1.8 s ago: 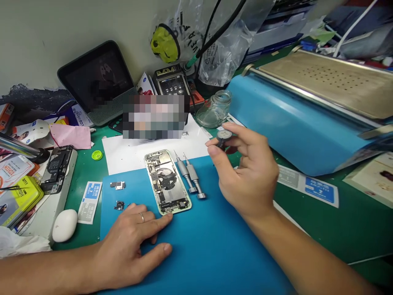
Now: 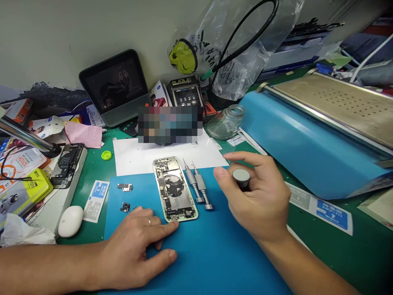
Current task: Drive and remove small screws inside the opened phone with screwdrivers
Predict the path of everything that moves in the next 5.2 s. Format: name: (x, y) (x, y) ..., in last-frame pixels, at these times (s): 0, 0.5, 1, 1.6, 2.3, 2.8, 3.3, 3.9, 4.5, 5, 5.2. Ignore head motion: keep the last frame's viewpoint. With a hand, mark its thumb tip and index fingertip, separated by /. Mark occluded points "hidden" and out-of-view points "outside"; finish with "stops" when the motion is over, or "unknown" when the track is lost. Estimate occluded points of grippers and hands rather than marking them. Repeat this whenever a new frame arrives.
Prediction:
dark precision screwdriver: (241, 178) (229, 159) (233, 164) (226, 167) (220, 172) (191, 208) (188, 209) (193, 205) (193, 211) (186, 211) (190, 207)
left hand: (179, 252)/(185, 230) (177, 252)/(186, 236) (178, 253)/(186, 237) (177, 253)/(186, 227) (180, 253)/(185, 227) (182, 254)/(184, 226) (182, 254)/(184, 227) (179, 253)/(184, 229) (182, 253)/(185, 231) (181, 265)/(190, 243) (178, 262)/(189, 243)
right hand: (215, 170)/(222, 159) (215, 169)/(224, 143) (216, 168)/(233, 147) (212, 169)/(223, 161) (205, 180)/(226, 151) (187, 210)/(182, 199) (187, 209)/(186, 193) (187, 206)/(184, 214) (191, 215)/(184, 222) (191, 206)/(185, 200) (194, 211)/(192, 199)

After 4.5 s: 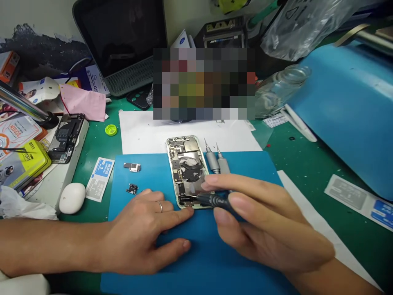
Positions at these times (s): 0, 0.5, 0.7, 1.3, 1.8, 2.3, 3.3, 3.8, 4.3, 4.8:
dark precision screwdriver: (218, 200) (213, 201) (216, 195) (220, 192) (211, 200) (210, 187) (232, 179) (232, 182) (204, 198) (198, 197)
left hand: (194, 242)/(197, 218) (197, 258)/(205, 233) (193, 255)/(205, 233) (186, 255)/(201, 232) (187, 259)/(198, 209) (185, 260)/(198, 206) (187, 260)/(204, 203) (189, 262)/(197, 202) outside/(203, 234) (200, 288)/(202, 229)
right hand: (212, 203)/(206, 213) (213, 193)/(231, 191) (214, 198)/(237, 189) (208, 199)/(220, 203) (210, 195)/(222, 190) (206, 191)/(212, 172) (215, 188)/(237, 157) (216, 189)/(252, 160) (199, 198)/(214, 188) (195, 196)/(200, 186)

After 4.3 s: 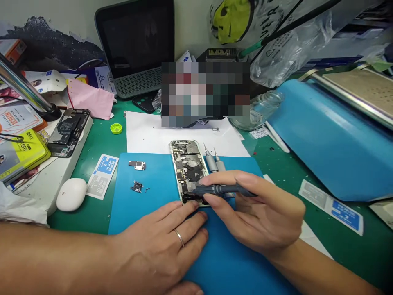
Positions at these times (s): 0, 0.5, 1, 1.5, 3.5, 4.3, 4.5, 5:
dark precision screwdriver: (218, 189) (211, 189) (210, 193) (207, 193) hidden (219, 177) (219, 177) (213, 187)
left hand: (211, 294)/(207, 232) (209, 287)/(205, 228) (210, 289)/(206, 229) (210, 289)/(207, 229) (215, 272)/(207, 263) (202, 269)/(197, 228) (203, 268)/(197, 227) (204, 272)/(201, 228)
right hand: (206, 194)/(239, 171) (202, 193)/(225, 170) (204, 195)/(227, 180) (197, 192)/(218, 177) unknown

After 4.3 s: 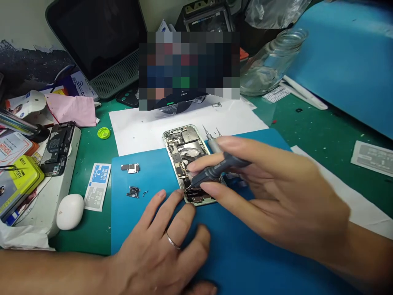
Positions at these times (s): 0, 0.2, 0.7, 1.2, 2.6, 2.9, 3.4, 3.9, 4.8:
dark precision screwdriver: (214, 172) (213, 173) (212, 184) (211, 190) (204, 181) (210, 180) (224, 170) (224, 173) (236, 170)
right hand: (204, 180)/(200, 140) (205, 181)/(196, 150) (205, 193)/(186, 177) (201, 193)/(183, 179) (206, 189)/(208, 160) (209, 189)/(217, 156) (216, 182)/(225, 134) (217, 186)/(224, 135) (225, 182)/(249, 132)

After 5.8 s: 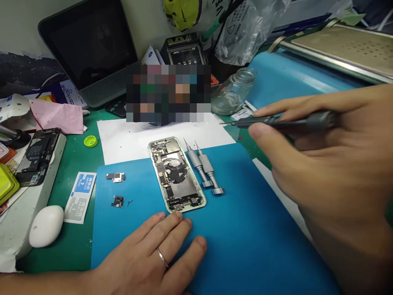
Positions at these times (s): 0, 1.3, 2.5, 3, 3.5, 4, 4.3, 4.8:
dark precision screwdriver: (282, 124) (199, 163) stops
silver-gray precision screwdriver: (208, 168) (215, 153) (194, 209) (191, 212) (187, 215) (194, 211) (185, 211) (182, 214)
left hand: outside/(203, 240) outside/(199, 242) (203, 294)/(199, 244) outside/(201, 244) (204, 294)/(201, 245) (201, 293)/(201, 244) (188, 267)/(198, 238) (190, 262)/(200, 238)
right hand: (251, 126)/(261, 130) (211, 156)/(216, 160) (199, 208)/(178, 206) unknown

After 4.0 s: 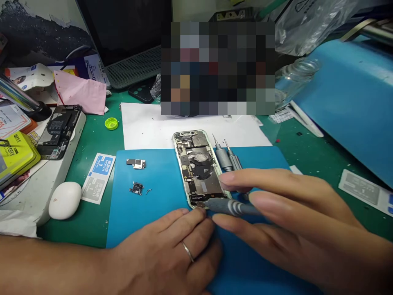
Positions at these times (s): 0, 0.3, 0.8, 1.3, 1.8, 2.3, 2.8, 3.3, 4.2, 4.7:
silver-gray precision screwdriver: (235, 208) (225, 207) (221, 210) (232, 199) (236, 185) (240, 183) (241, 184) (248, 184) (245, 179) (239, 174)
left hand: (218, 290)/(221, 243) (204, 263)/(218, 237) (208, 259)/(222, 237) (210, 270)/(217, 241) (225, 290)/(218, 242) (219, 289)/(215, 236) (219, 290)/(215, 236) (219, 292)/(215, 236) (214, 292)/(217, 236) (215, 291)/(217, 237)
right hand: (225, 204)/(223, 215) (231, 210)/(214, 211) (234, 215)/(213, 217) (230, 202)/(218, 185) (223, 193)/(252, 152) (222, 193)/(259, 152) (225, 192)/(255, 151) (227, 193)/(254, 147) (228, 187)/(247, 149) (224, 183)/(247, 142)

